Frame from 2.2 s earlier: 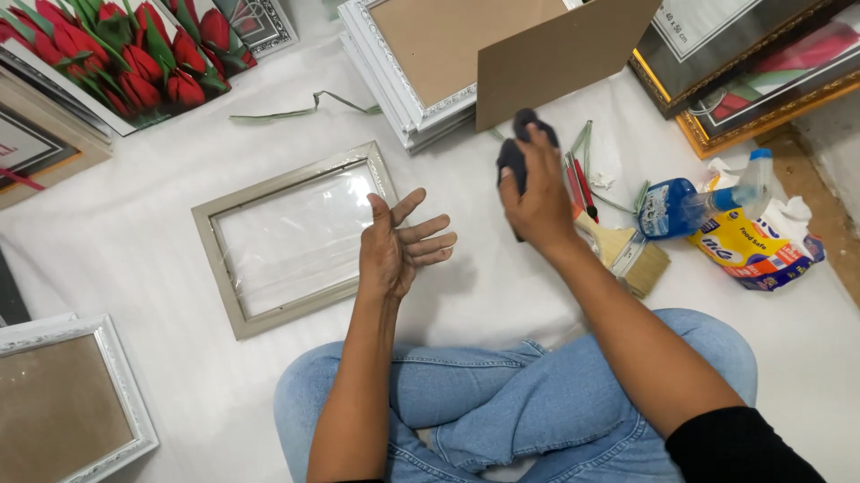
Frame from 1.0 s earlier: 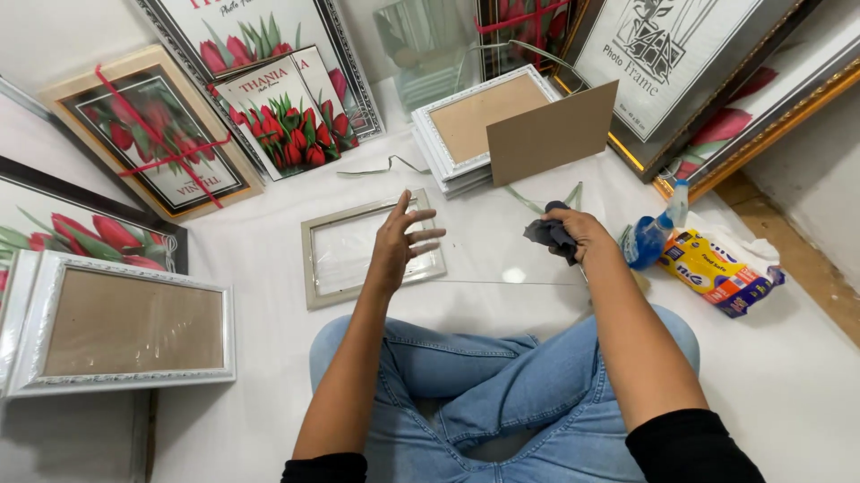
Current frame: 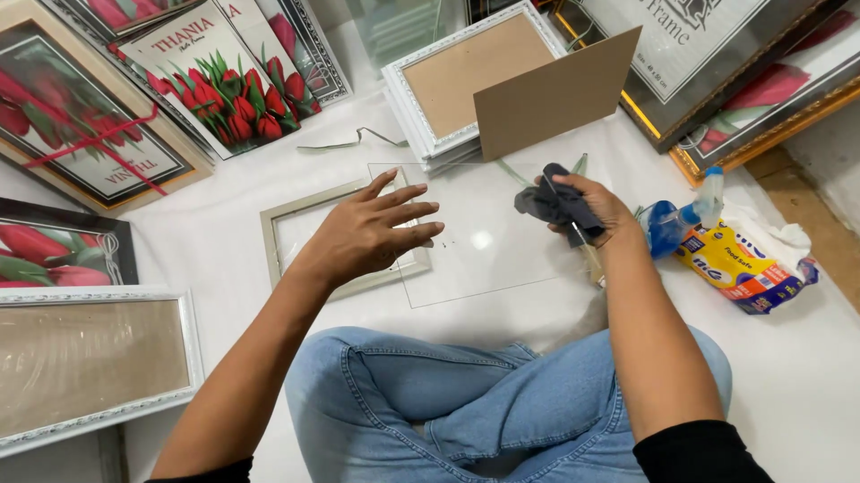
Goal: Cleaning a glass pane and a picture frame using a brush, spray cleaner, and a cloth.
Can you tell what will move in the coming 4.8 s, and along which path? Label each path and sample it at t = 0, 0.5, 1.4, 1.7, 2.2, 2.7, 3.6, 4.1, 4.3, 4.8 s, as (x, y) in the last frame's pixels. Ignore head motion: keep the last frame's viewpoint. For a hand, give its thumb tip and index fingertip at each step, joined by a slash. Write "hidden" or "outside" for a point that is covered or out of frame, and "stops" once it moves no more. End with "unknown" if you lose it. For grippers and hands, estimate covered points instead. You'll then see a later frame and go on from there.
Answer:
clear glass pane: (473, 225) (513, 179) (488, 211) (485, 223) (489, 221) (489, 216) (498, 223) (495, 226) stops
dark gray cloth: (559, 205) (573, 171) (518, 195) (487, 197) (481, 211) (498, 222) (487, 251) (509, 246) (503, 247) (491, 255)
left hand: (428, 235)/(437, 228) (450, 226)/(455, 215) (394, 211)/(440, 227) (410, 214)/(452, 234) (419, 212)/(458, 231) (412, 209)/(460, 223) (423, 211)/(456, 209) stops
right hand: (557, 174)/(543, 179) (603, 125)/(574, 125) (504, 196)/(517, 180) (472, 208)/(478, 190) (463, 217)/(467, 203) (505, 205)/(512, 187) (467, 230)/(466, 224) (496, 217)/(495, 214) (485, 222)/(486, 215) (482, 227)/(471, 221)

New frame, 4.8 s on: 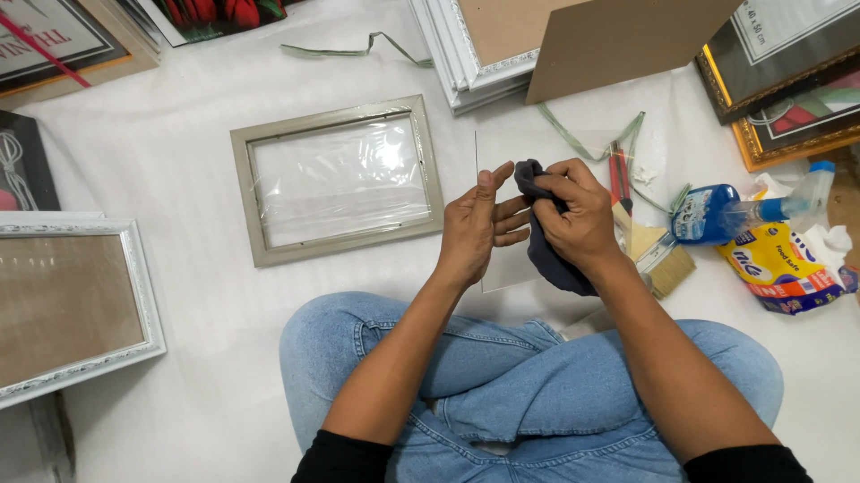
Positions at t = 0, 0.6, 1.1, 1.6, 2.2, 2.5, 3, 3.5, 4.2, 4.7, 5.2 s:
clear glass pane: (567, 204) (568, 202) (567, 196) (563, 198) (566, 199) (564, 198) (553, 187) (524, 190) (524, 167) (539, 181) (533, 183)
dark gray cloth: (548, 232) (544, 234) (548, 234) (541, 225) (540, 233) (539, 232) (553, 230) (473, 223) (496, 197) (644, 145) (494, 191)
left hand: (483, 170)/(512, 168) (484, 168)/(510, 164) (477, 166)/(503, 162) (478, 166)/(505, 162) (481, 168)/(508, 165) (475, 166)/(505, 164) (460, 157)/(493, 155) (441, 159)/(467, 152) (426, 163)/(457, 149) (420, 152)/(492, 160) (444, 158)/(483, 156)
right hand: (541, 195)/(530, 187) (537, 196)/(525, 190) (542, 196)/(529, 188) (545, 193)/(532, 179) (545, 195)/(527, 180) (541, 198)/(526, 180) (554, 193)/(546, 174) (472, 234)/(486, 176) (491, 206)/(524, 169) (649, 129)/(664, 116) (499, 224)/(508, 170)

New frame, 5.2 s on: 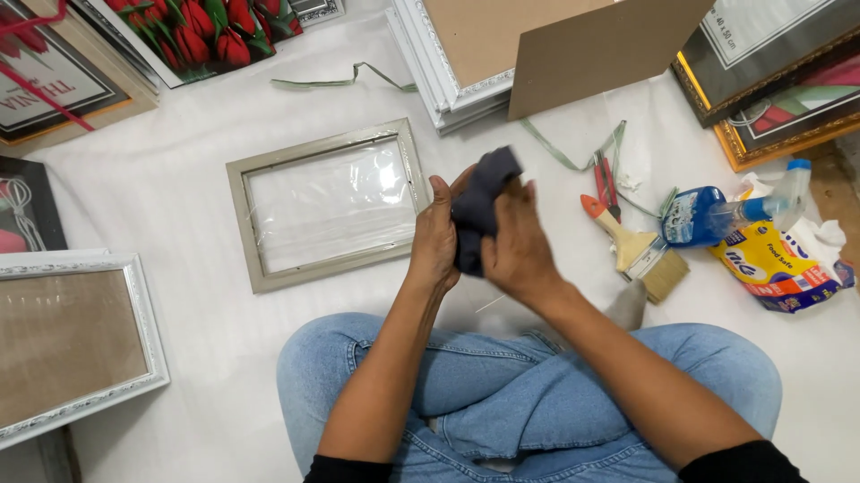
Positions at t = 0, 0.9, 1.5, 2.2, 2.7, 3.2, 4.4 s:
clear glass pane: (517, 195) (519, 200) (534, 199) (530, 203) (528, 201) (536, 202) (580, 245)
dark gray cloth: (481, 204) (529, 197) (558, 201) (553, 207) (556, 202) (524, 202) (578, 198)
left hand: (429, 175)/(469, 172) (422, 172)/(468, 168) (444, 173)/(484, 169) (451, 176)/(486, 173) (443, 175)/(483, 171) (431, 177)/(468, 169) (509, 223)/(513, 239)
right hand: (488, 235)/(493, 183) (516, 217)/(526, 150) (500, 215)/(520, 206) (504, 216)/(524, 206) (527, 187)/(544, 184) (458, 248)/(464, 187) (513, 180)/(536, 189)

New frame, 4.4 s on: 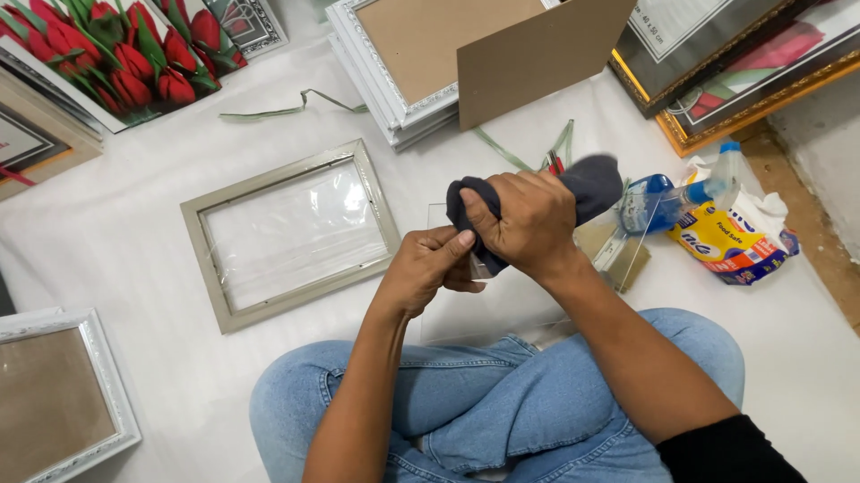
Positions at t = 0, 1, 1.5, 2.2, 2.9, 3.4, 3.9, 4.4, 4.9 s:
clear glass pane: (537, 248) (493, 195) (500, 175) (498, 199) (398, 190) (394, 189) (440, 192) (476, 210) (503, 207)
dark gray cloth: (527, 204) (602, 175) (530, 203) (566, 180) (429, 238) (421, 250) (443, 218) (477, 189) (555, 127)
left hand: (467, 235)/(474, 250) (346, 194)/(380, 177) (389, 207)/(406, 175) (436, 223)/(464, 193) (378, 211)/(396, 184) (369, 209)/(390, 184) (390, 206)/(426, 191) (419, 202)/(458, 206) (445, 199)/(477, 209)
right hand: (463, 194)/(488, 200) (665, 88)/(606, 125) (571, 144)/(542, 143) (599, 123)/(575, 123) (417, 263)/(419, 209) (410, 272)/(404, 232) (436, 235)/(433, 198) (467, 212)/(464, 171) (533, 131)/(566, 90)

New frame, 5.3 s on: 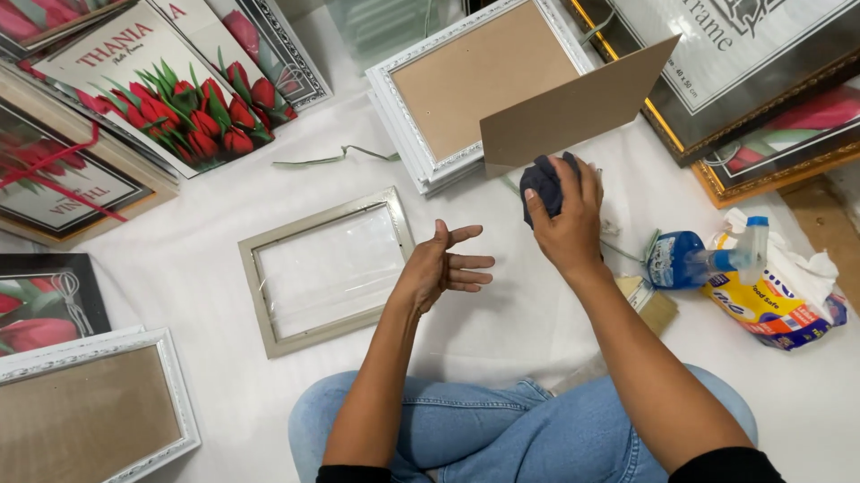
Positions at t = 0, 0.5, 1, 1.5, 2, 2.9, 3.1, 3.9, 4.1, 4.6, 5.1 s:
clear glass pane: (508, 248) (518, 249) (506, 275) (494, 267) (439, 216) (436, 209) (445, 212) (449, 214) (451, 213) (454, 215) (458, 221)
dark gray cloth: (546, 188) (550, 196) (510, 213) (473, 249) (467, 256) (519, 218) (533, 227) (535, 235) (527, 240) (527, 252) (524, 260)
left hand: (434, 217)/(477, 232) (448, 226)/(490, 244) (469, 229)/(496, 249) (444, 229)/(471, 249) (371, 212)/(422, 207) (363, 213)/(415, 202) (366, 211)/(418, 205) (361, 207)/(414, 208) (359, 208)/(413, 208) (369, 210)/(422, 211) (371, 211)/(424, 212)
right hand: (526, 192)/(550, 159) (537, 199)/(553, 164) (497, 216)/(506, 180) (464, 262)/(459, 227) (464, 267)/(455, 236) (501, 216)/(524, 183) (508, 239)/(528, 199) (546, 196)/(536, 191) (532, 240)/(521, 199) (531, 223)/(525, 230) (526, 241)/(512, 240)

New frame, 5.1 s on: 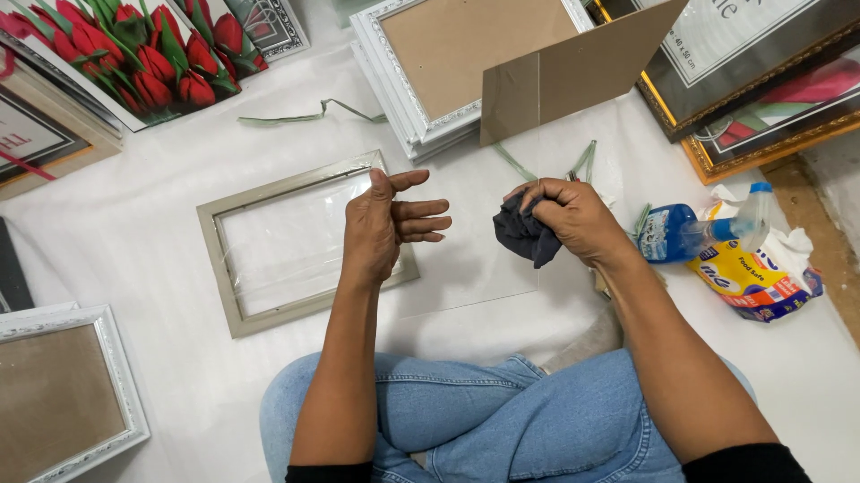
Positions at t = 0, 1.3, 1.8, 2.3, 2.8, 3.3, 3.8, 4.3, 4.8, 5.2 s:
clear glass pane: (460, 185) (457, 187) (458, 188) (495, 152) (462, 169) (494, 188) (522, 202) (538, 222) (539, 240) (550, 274)
dark gray cloth: (527, 228) (525, 229) (524, 233) (547, 216) (563, 250) (440, 260) (466, 229) (493, 208) (525, 190) (518, 217)
left hand: (368, 170)/(421, 176) (374, 173)/(425, 179) (372, 173)/(423, 181) (301, 201)/(419, 145) (338, 181)/(381, 147) (392, 183)/(439, 165) (419, 189)/(460, 174) (445, 197)/(483, 190) (481, 210)/(494, 194) (517, 251)/(526, 256)
right hand: (529, 208)/(516, 207) (529, 214)/(520, 212) (528, 220)/(518, 216) (569, 170)/(546, 184) (538, 202)/(537, 224) (430, 284)/(417, 245) (455, 252)/(459, 202) (475, 221)/(486, 173) (517, 199)/(556, 174) (504, 209)/(499, 198)

